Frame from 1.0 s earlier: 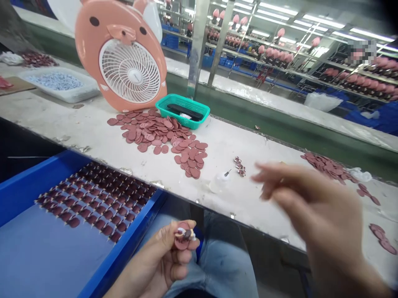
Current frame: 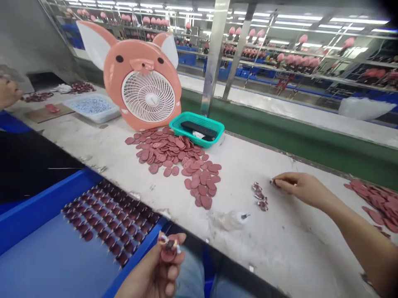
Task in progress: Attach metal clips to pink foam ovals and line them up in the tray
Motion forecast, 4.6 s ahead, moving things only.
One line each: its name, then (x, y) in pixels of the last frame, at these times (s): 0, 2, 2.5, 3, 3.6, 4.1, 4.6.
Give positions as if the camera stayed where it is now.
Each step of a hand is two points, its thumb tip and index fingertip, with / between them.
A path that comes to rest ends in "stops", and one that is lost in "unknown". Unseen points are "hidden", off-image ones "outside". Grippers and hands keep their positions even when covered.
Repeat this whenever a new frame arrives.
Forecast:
pink foam oval with metal clip: hidden (72, 255) (86, 248) (89, 245) stops
clear glue bottle with needle tip: (233, 220) (233, 220) (233, 220) (233, 220) (253, 241) (229, 273) (220, 286)
pink foam oval: hidden hidden hidden hidden (201, 227) (200, 277) (186, 297)

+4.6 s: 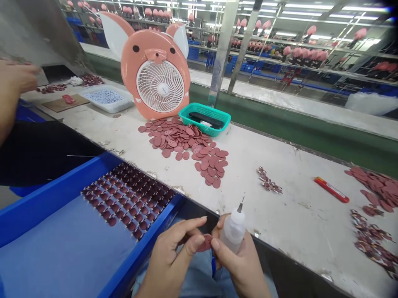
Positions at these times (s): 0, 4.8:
clear glue bottle with needle tip: (233, 233) (244, 186)
right hand: (213, 236)/(219, 227) (289, 148)/(280, 146)

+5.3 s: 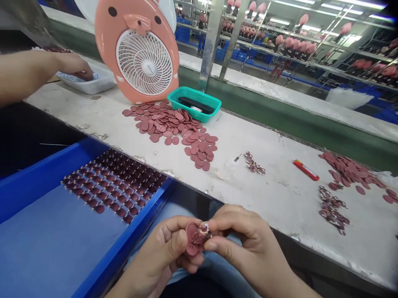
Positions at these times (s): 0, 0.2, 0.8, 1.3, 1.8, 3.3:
pink foam oval: (193, 238) (190, 238) (185, 234) (178, 236) (179, 232) (175, 229)
small metal clip: (203, 233) (201, 234) (195, 237) (188, 238) (189, 240) (186, 233)
left hand: (191, 231)/(201, 231) (191, 229)/(199, 227) (190, 228)/(196, 226) (183, 227)/(192, 227) (186, 226)/(192, 226) (184, 222)/(191, 226)
right hand: (201, 242)/(202, 235) (200, 245)/(199, 236) (200, 246)/(196, 240) (195, 245)/(190, 240) (196, 245)/(190, 242) (196, 243)/(187, 227)

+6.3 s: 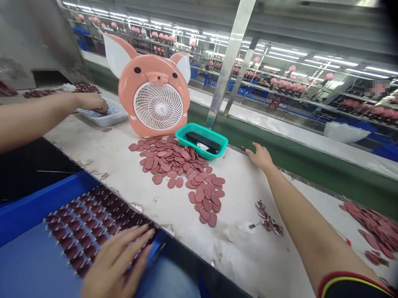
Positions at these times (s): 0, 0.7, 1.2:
small metal clip: (243, 149) (255, 194) hidden
pink foam oval: hidden (197, 203) outside
left hand: (155, 244)/(163, 227) (195, 204)/(198, 206) outside
right hand: (248, 149)/(252, 145) (258, 194)/(258, 190) outside

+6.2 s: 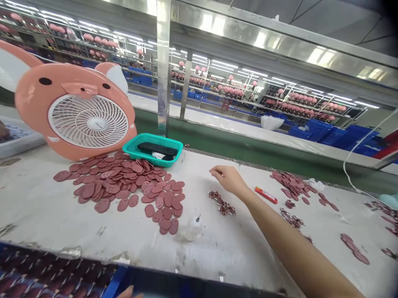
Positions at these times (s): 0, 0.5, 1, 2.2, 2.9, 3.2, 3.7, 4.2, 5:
small metal clip: hidden (195, 149) (224, 242) outside outside hidden hidden outside outside
right hand: (209, 173)/(210, 172) (191, 143)/(194, 142) (226, 247)/(222, 243) outside unknown

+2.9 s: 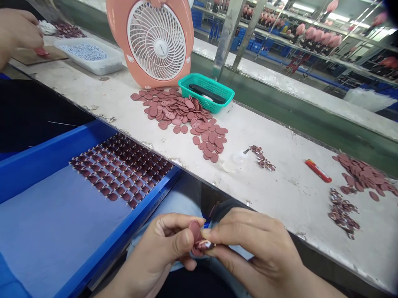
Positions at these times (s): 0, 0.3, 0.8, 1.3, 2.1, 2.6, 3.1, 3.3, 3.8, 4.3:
pink foam oval: (195, 233) (196, 236) (196, 233) (196, 225) (198, 222) (193, 191) (154, 189) (110, 201) (113, 205) hidden
small metal clip: (205, 244) (206, 253) (205, 251) (203, 235) (202, 225) (194, 198) (150, 190) (105, 202) (109, 205) hidden
left hand: (199, 229)/(201, 229) (201, 232)/(205, 228) (203, 233)/(207, 236) (202, 215)/(205, 221) (200, 213)/(204, 217) (184, 203)/(183, 205) (144, 189)/(146, 192) (111, 201)/(110, 203) (115, 202)/(115, 204) unknown
right hand: (207, 249)/(199, 244) (210, 252)/(197, 244) (210, 248)/(198, 245) (209, 236)/(203, 234) (207, 228)/(198, 224) (201, 204)/(195, 196) (164, 214)/(157, 207) (184, 214)/(177, 213) (202, 204)/(198, 203) (277, 106)/(278, 105)

